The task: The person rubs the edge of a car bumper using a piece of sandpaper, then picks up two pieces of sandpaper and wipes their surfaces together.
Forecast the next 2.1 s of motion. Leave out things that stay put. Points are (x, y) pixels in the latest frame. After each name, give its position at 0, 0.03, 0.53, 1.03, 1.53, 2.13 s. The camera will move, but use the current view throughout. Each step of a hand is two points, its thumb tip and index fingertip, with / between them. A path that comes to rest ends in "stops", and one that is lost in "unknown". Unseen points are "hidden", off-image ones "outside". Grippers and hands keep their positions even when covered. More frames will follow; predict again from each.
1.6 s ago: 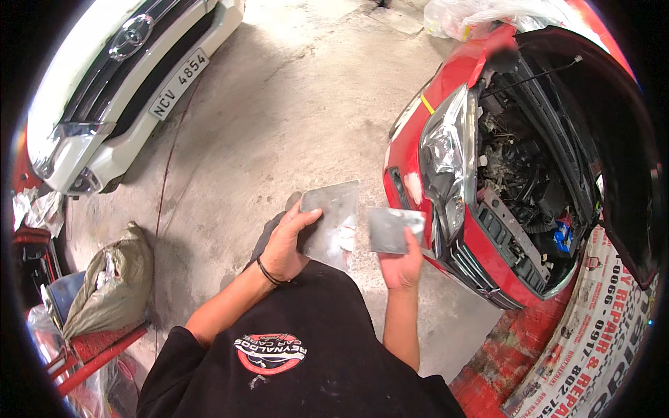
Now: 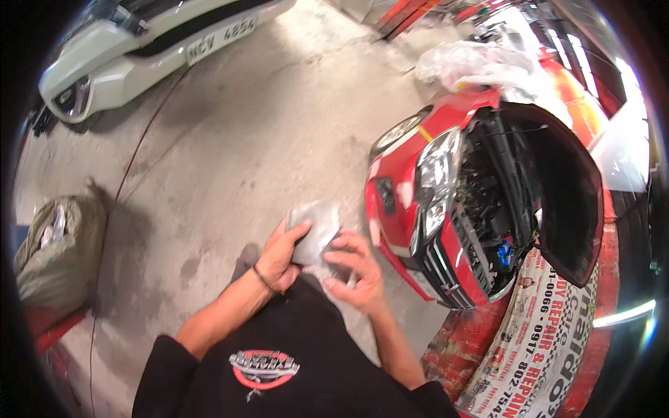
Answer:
larger gray sheet with white smear: (315, 231) (315, 231) (310, 230) (326, 235) (398, 309) (449, 364)
smaller gray sheet: (339, 265) (340, 266) (335, 252) (350, 268) (410, 339) (440, 376)
left hand: (310, 221)/(314, 212) (312, 223)/(316, 213) (305, 225)/(307, 209) (325, 230)/(327, 219) (402, 306)/(402, 297) (452, 365)/(453, 359)
right hand: (329, 284)/(329, 259) (332, 284)/(331, 260) (338, 275)/(332, 260) (343, 290)/(344, 271) (389, 352)/(406, 340) (436, 377)/(443, 371)

